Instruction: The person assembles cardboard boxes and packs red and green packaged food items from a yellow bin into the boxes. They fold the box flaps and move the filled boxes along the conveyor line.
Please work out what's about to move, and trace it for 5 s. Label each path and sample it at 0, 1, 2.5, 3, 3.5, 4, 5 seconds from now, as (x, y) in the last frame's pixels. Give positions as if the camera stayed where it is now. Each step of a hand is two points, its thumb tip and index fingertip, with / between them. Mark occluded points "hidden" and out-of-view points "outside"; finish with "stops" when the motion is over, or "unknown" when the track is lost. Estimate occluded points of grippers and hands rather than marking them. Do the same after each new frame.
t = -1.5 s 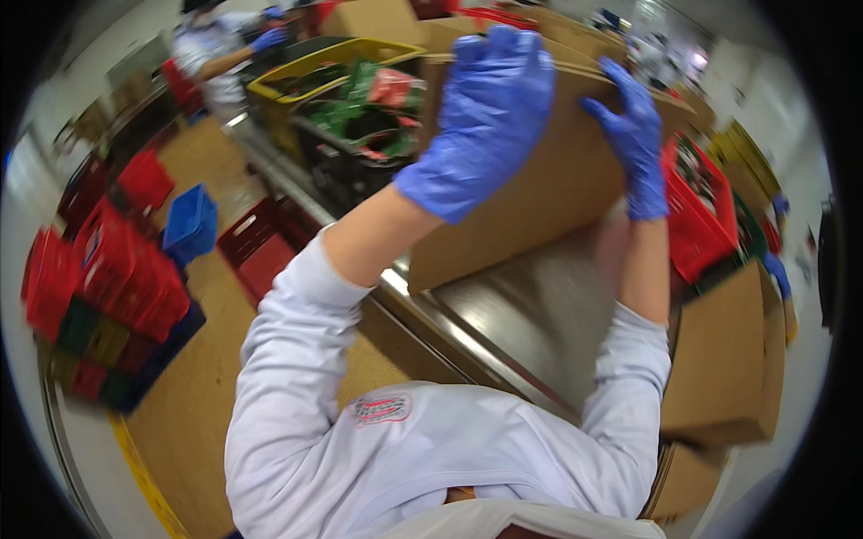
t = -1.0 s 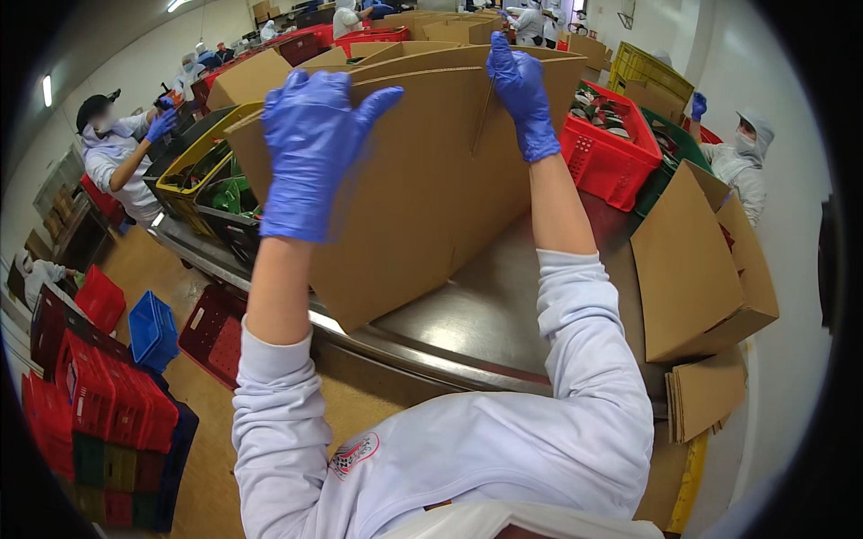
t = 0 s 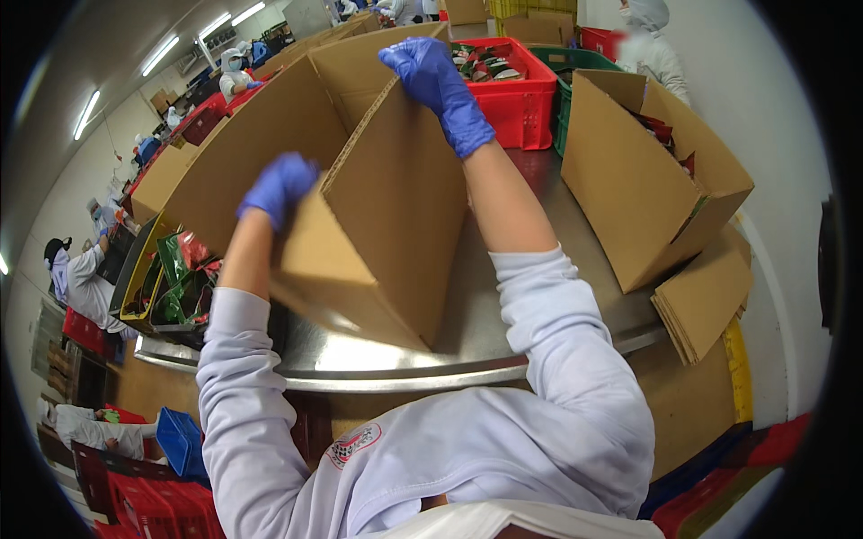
large cardboard box: (344, 189) (346, 202) (322, 232) (322, 252) (314, 192) (317, 220) (350, 191)
left hand: (314, 169)/(304, 165) (376, 91)/(382, 37) (208, 163)/(189, 158) (315, 242)/(241, 218) (289, 317)/(201, 276) (336, 362)/(340, 349) (396, 288)/(376, 248)
right hand: (371, 61)/(379, 66) (379, 71)/(378, 79) (309, 139)/(308, 94) (440, 83)/(444, 78) (462, 25)/(435, 29) (344, 139)/(358, 147) (409, 132)/(422, 150)

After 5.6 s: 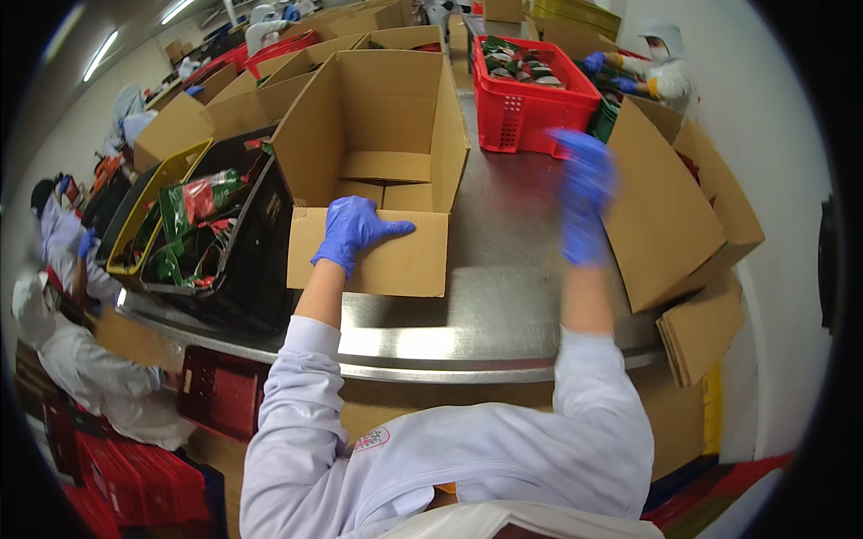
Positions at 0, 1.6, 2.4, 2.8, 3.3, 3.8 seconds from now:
large cardboard box: (378, 168) (359, 190) (325, 195) (339, 197) (320, 186) (317, 199)
cardboard divider sheet: (704, 330) (702, 141) (376, 159) (377, 160) (382, 168) (380, 170)
left hand: (410, 234)/(369, 226) (413, 244)/(371, 237) (366, 268)/(332, 260) (379, 265)/(338, 258) (370, 266)/(342, 258) (372, 281)/(347, 268)
right hand: (580, 152)/(574, 140) (743, 204)/(755, 121) (369, 178)/(372, 148) (370, 169)/(377, 138) (367, 190)/(371, 161) (383, 199)/(381, 161)

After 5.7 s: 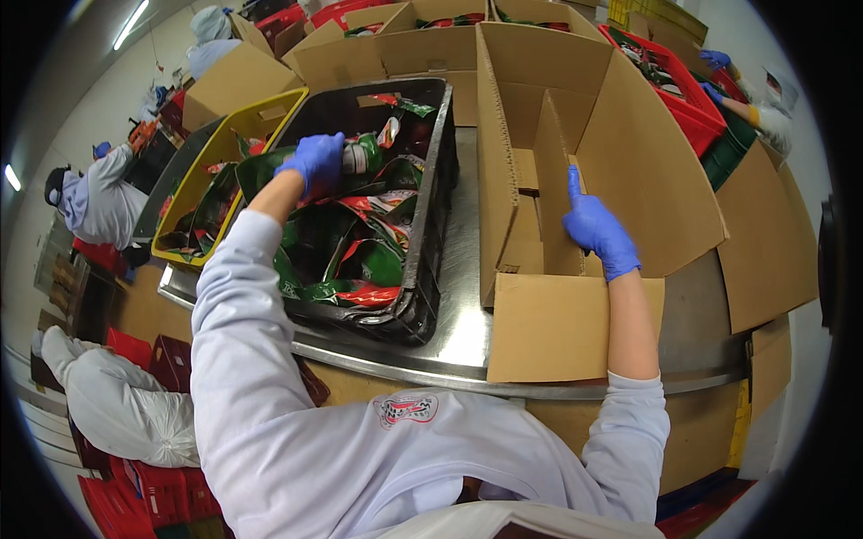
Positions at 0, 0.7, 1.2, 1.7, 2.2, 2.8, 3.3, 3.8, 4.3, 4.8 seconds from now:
cardboard divider sheet: (556, 175) (554, 173) (554, 172) (538, 167) (537, 171) (537, 157) (539, 156) (544, 161) stops
red and green tocino pouch: (317, 162) (304, 180) (318, 173) outside (514, 181) (546, 259) (532, 255) stops
red and green tocino pouch: hidden hidden hidden hidden hidden hidden (328, 156) (350, 151) stops
left hand: (333, 173)/(335, 147) (271, 212)/(265, 196) (282, 163)/(274, 166) outside (510, 146)/(512, 124) (525, 254)/(525, 244) (284, 157)/(282, 155) (338, 155)/(343, 151) (337, 152)/(336, 143) (330, 149)/(327, 148)
right hand: (580, 216)/(579, 170) (571, 211)/(575, 166) (570, 210)/(572, 166) (535, 205)/(543, 163) (536, 212)/(543, 170) (530, 211)/(543, 179) (550, 209)/(558, 203) (563, 218)/(568, 207) (559, 221)/(573, 208) (561, 221)/(567, 212)

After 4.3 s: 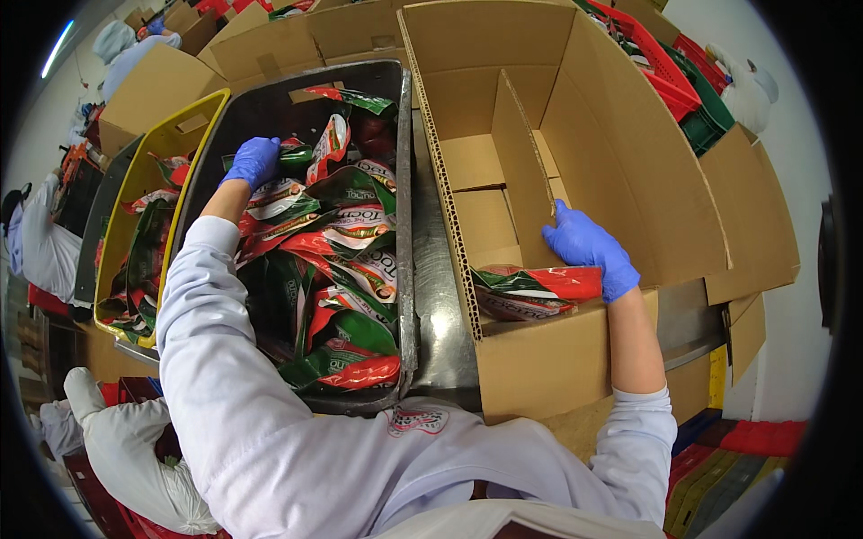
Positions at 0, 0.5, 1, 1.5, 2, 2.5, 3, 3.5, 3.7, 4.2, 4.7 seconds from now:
cardboard divider sheet: (523, 164) (523, 162) (524, 160) (524, 157) (521, 158) (521, 148) (530, 138) (530, 124) stops
red and green tocino pouch: (287, 158) (282, 155) (278, 161) (276, 159) (271, 134) (367, 1) (506, 193) (504, 210) (498, 208) (513, 214) (502, 220)
left hand: (271, 160)/(269, 149) (263, 158)/(259, 157) (175, 46)/(176, 41) (292, 170)/(289, 147) (276, 87)/(262, 91) unknown
right hand: (549, 229)/(559, 209) (549, 227)/(551, 211) (542, 225)/(539, 206) (543, 221)/(540, 215) (536, 222)/(536, 208) (517, 219)/(517, 219) (512, 232)/(510, 220) (520, 187)/(518, 173) (532, 195)/(525, 191) (546, 205)/(540, 200) (544, 208)/(539, 201)

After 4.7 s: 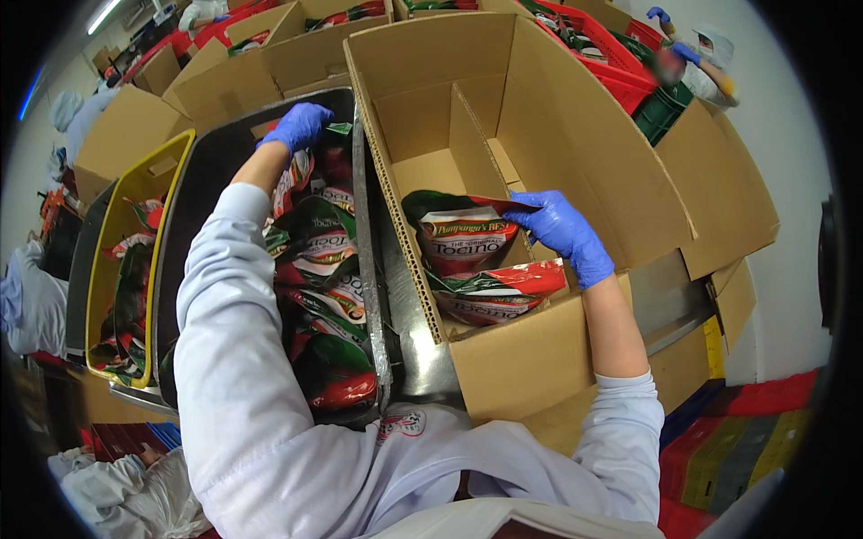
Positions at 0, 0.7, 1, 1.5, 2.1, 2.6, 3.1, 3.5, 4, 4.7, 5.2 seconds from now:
red and green tocino pouch: (465, 229) (455, 220) (452, 216) (472, 216) (476, 226) stops
red and green tocino pouch: (328, 141) (270, 42) (332, 9) (459, 151) (461, 166) (441, 172) (448, 178) (442, 175) (432, 171) (447, 170) (438, 175)
red and green tocino pouch: (295, 175) (295, 175) (295, 175) (295, 175) (295, 175) (295, 175) (285, 187) (272, 194) (263, 26) (429, 131) (428, 151)
left hand: (321, 129)/(329, 122) outside outside (431, 155)/(396, 151) (454, 150)/(430, 136) (271, 132)/(305, 117) (296, 168)/(295, 168) (250, 184)/(255, 179) outside (420, 147)/(398, 138) (419, 102)/(407, 103)
right hand: (505, 212)/(500, 206) (491, 207)/(487, 203) (485, 213)/(485, 201) (475, 218)/(473, 202) (461, 147)/(455, 131) (475, 163)/(473, 150) (483, 170)/(479, 158) (476, 166)/(478, 158) (463, 165)/(466, 155) (453, 186)/(449, 160) (458, 184)/(454, 119)

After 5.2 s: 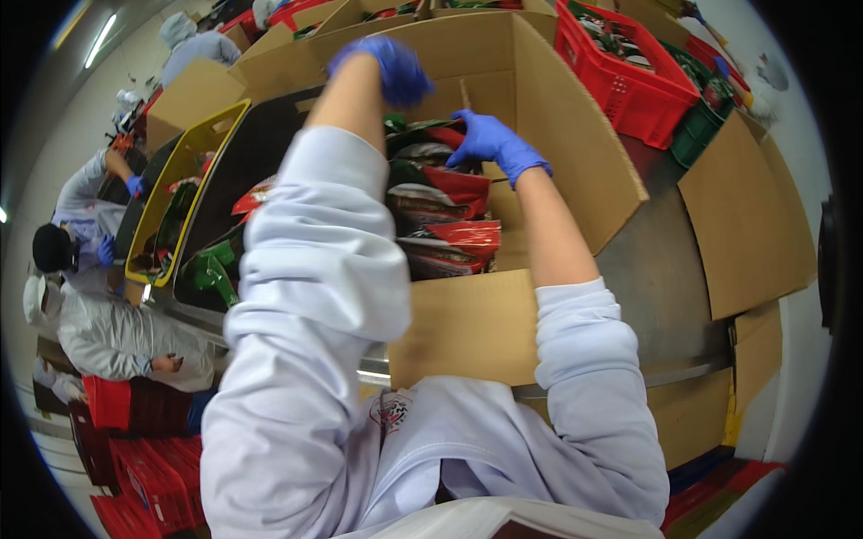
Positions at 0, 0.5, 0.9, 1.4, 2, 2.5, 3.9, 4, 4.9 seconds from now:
red and green tocino pouch: (427, 154) (437, 150) (449, 151) (447, 152) (433, 147) (431, 142) (428, 153) (425, 151) (434, 143)
red and green tocino pouch: (256, 197) (263, 193) (269, 189) (282, 187) (247, 49) (430, 71) (431, 112) (432, 110) (419, 102)
left hand: (414, 89)/(410, 90) (249, 214)/(264, 188) (238, 215)/(267, 188) (274, 187)/(275, 185) (201, 34)/(199, 25) (396, 29)/(381, 26) (412, 123)/(401, 121) (413, 126)/(400, 123) (230, 212)/(237, 208)
right hand: (450, 165)/(457, 107) (462, 161)/(468, 122) (465, 161)/(474, 123) (462, 163)/(474, 125) (456, 161)/(467, 121) (444, 161)/(457, 128) (434, 179)/(450, 126) (434, 179)/(449, 124) (445, 151)/(482, 100)

